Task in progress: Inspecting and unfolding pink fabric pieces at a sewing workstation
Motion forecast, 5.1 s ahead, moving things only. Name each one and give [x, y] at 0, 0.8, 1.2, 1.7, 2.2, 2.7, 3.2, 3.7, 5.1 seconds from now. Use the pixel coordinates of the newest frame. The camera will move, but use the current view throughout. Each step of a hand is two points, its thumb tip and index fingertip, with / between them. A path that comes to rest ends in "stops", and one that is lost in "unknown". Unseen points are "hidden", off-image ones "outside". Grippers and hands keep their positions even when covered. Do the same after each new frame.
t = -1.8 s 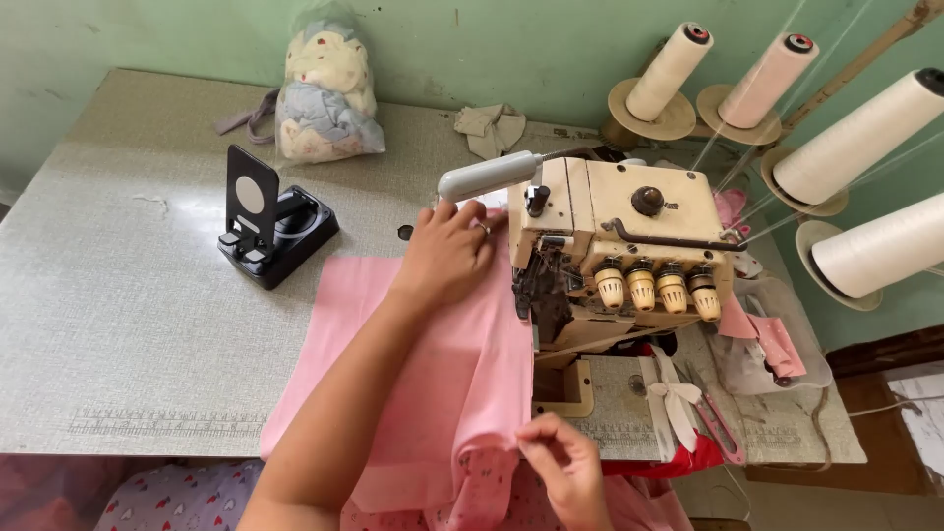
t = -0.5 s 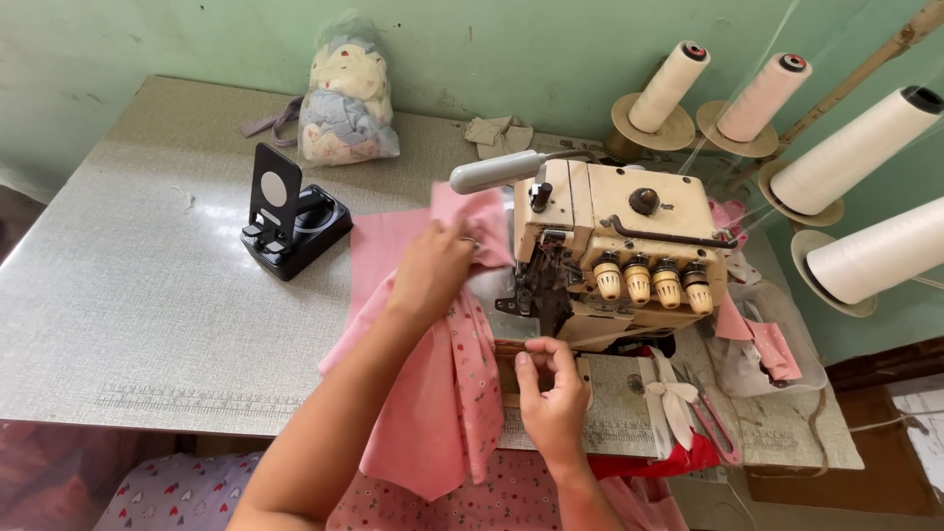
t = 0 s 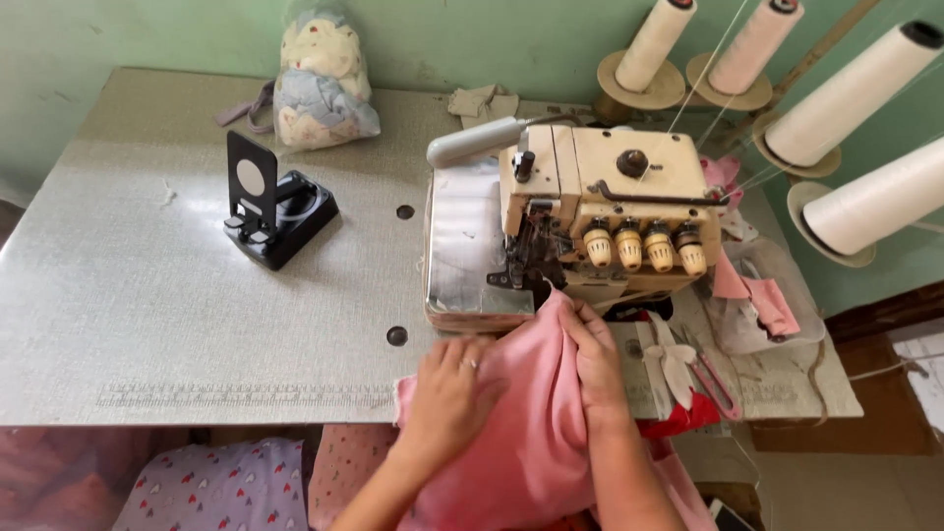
pink patterned fabric garment: [516, 420] [542, 471] [513, 462] [495, 456] [454, 498] [451, 502] [438, 519] [403, 521] [433, 491]
left hand: [505, 380]/[490, 343] [438, 424]/[438, 433] [391, 395]/[388, 418] [313, 427]/[318, 450] [334, 463]/[297, 452] [335, 494]/[298, 484] [377, 462]/[366, 467] [365, 458]/[376, 449] [376, 444]/[381, 448]
right hand: [562, 307]/[564, 310] [663, 414]/[660, 422] [610, 457]/[636, 446] [672, 444]/[669, 436] [531, 448]/[565, 421] [553, 460]/[586, 453] [422, 455]/[411, 434] [398, 477]/[387, 475] [453, 477]/[466, 485]

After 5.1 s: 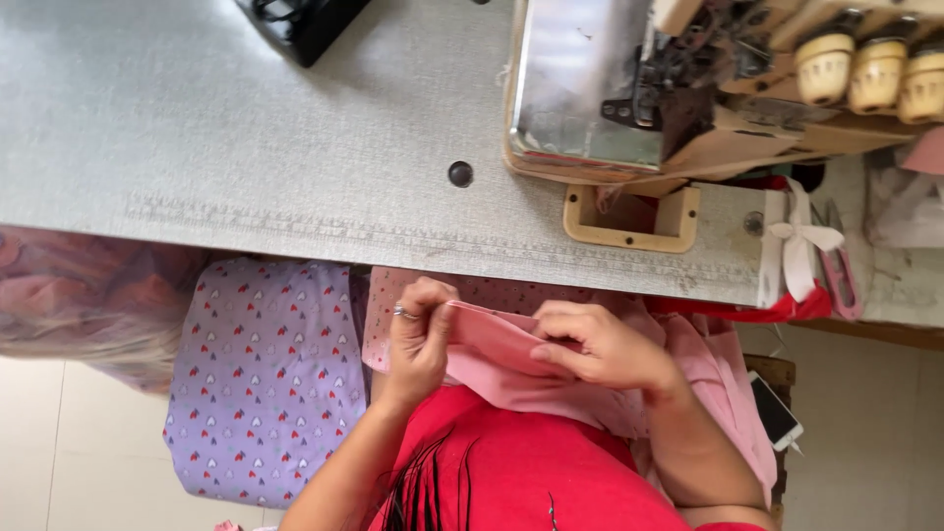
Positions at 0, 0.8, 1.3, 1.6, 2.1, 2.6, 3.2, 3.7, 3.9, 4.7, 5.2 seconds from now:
pink patterned fabric garment: [509, 357] [515, 332] [499, 325] [498, 317] [496, 316] [444, 243] [489, 233] [503, 212] [502, 205] [523, 191] [526, 173]
left hand: [448, 301]/[453, 306] [384, 294]/[387, 296] [323, 275]/[316, 277] [343, 273]/[348, 270] [323, 280]/[326, 287] [480, 68]/[482, 48] [631, 169]/[651, 127] [659, 146]/[653, 98] [664, 157]/[648, 70] [648, 260]/[659, 106] [576, 260]/[615, 253]
right hand: [531, 346]/[543, 353] [612, 350]/[611, 345] [628, 324]/[627, 324] [633, 320]/[642, 320] [622, 320]/[650, 300] [576, 392]/[585, 391] [584, 411]/[596, 419] [602, 386]/[609, 395] [604, 380]/[609, 387] [628, 345]/[636, 350] [626, 330]/[626, 313]

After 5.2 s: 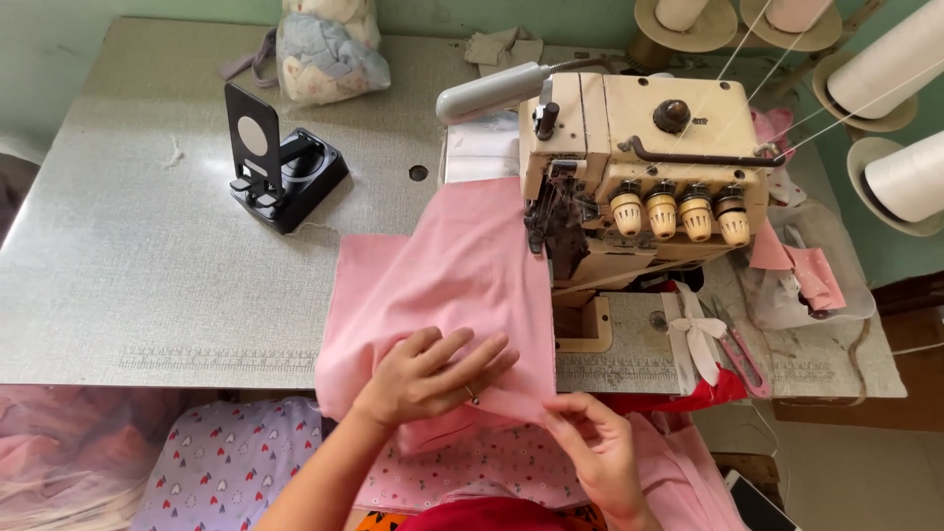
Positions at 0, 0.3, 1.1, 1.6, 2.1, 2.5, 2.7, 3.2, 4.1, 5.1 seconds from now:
pink patterned fabric garment: [443, 295] [433, 266] [405, 371] [533, 396] [440, 447] [467, 443] [481, 434] [520, 449] [512, 441] [520, 444]
left hand: [486, 358]/[510, 349] [482, 281]/[504, 271] [458, 421]/[473, 384] [512, 383]/[500, 400] [316, 413]/[323, 423] [510, 517]/[488, 447] [486, 432]/[488, 430] [390, 421]/[397, 420] [426, 400]/[426, 395] [416, 408]/[431, 410]
right hand: [547, 419]/[545, 403] [536, 327]/[528, 305] [517, 332]/[497, 298] [559, 333]/[550, 334] [565, 521]/[579, 496] [525, 416]/[484, 430] [497, 432]/[486, 423] [654, 415]/[664, 416] [461, 473]/[449, 468] [445, 442]/[451, 407]

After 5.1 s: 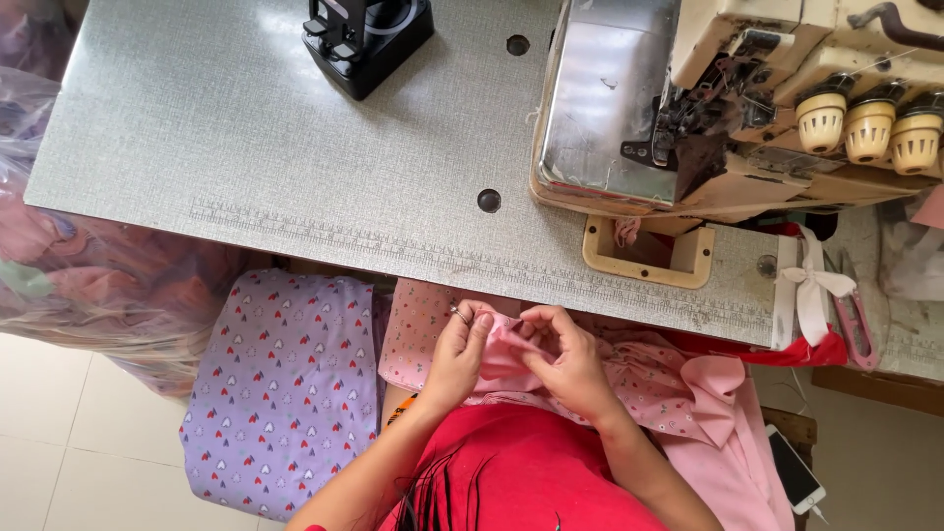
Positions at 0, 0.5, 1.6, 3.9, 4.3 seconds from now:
pink patterned fabric garment: [590, 369] [602, 373] [522, 344] [274, 244] [318, 308]
left hand: [485, 314]/[498, 318] [504, 329]/[508, 325] [429, 294]/[443, 299] outside outside
right hand: [510, 351]/[521, 319] [512, 343]/[516, 345] [499, 372]/[512, 341] [557, 342]/[544, 321] [570, 351]/[577, 350]

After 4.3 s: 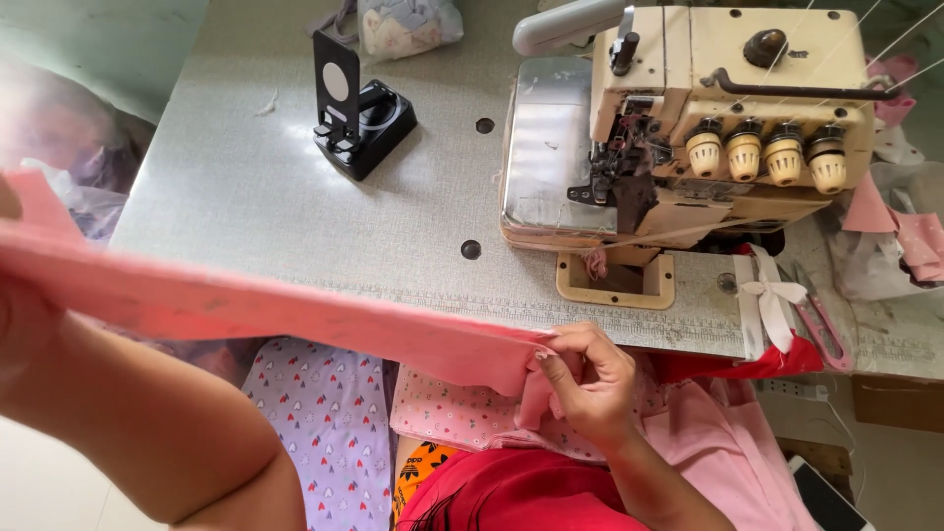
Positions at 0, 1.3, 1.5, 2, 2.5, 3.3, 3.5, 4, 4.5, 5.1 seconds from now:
pink patterned fabric garment: [325, 322] [355, 304] [430, 260] [530, 288] [523, 294] [522, 285] [513, 276] [536, 298] [547, 290] [537, 254]
left hand: [10, 235]/[35, 205] [135, 159]/[156, 157] [341, 65]/[354, 68] [583, 153]/[593, 156] [590, 165]/[601, 167] [539, 156]/[555, 161] [558, 137]/[560, 141] [585, 194]/[581, 188] [600, 213]/[594, 173] [591, 198]/[590, 128]
right hand: [541, 353]/[547, 352] [541, 380]/[533, 359] [545, 386]/[543, 379] [568, 316]/[607, 270] [571, 289]/[584, 283] [580, 292]/[593, 305] [550, 311]/[565, 293] [563, 326]/[562, 307] [586, 310]/[584, 294] [582, 272]/[578, 255]

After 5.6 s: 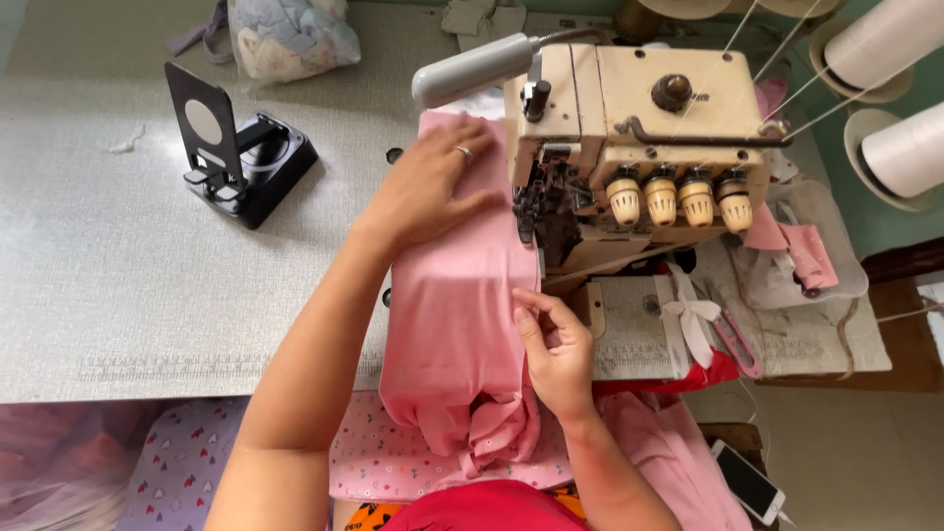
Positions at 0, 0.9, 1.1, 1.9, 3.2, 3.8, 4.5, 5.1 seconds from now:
pink patterned fabric garment: [460, 302] [457, 323] [460, 325] [462, 323] [452, 286] [450, 282] [462, 291] [457, 276]
left hand: [502, 199]/[495, 139] [382, 394]/[385, 399] [396, 396]/[406, 392] [406, 398]/[402, 388] [426, 244]/[423, 175] [505, 391]/[496, 380] [469, 391]/[443, 338] [463, 358]/[430, 365]
right hand: [520, 312]/[514, 293] [498, 424]/[515, 413] [499, 412]/[517, 410] [533, 437]/[549, 449] [530, 330]/[537, 308] [538, 354]/[548, 335] [534, 390]/[529, 410] [502, 394]/[499, 414]

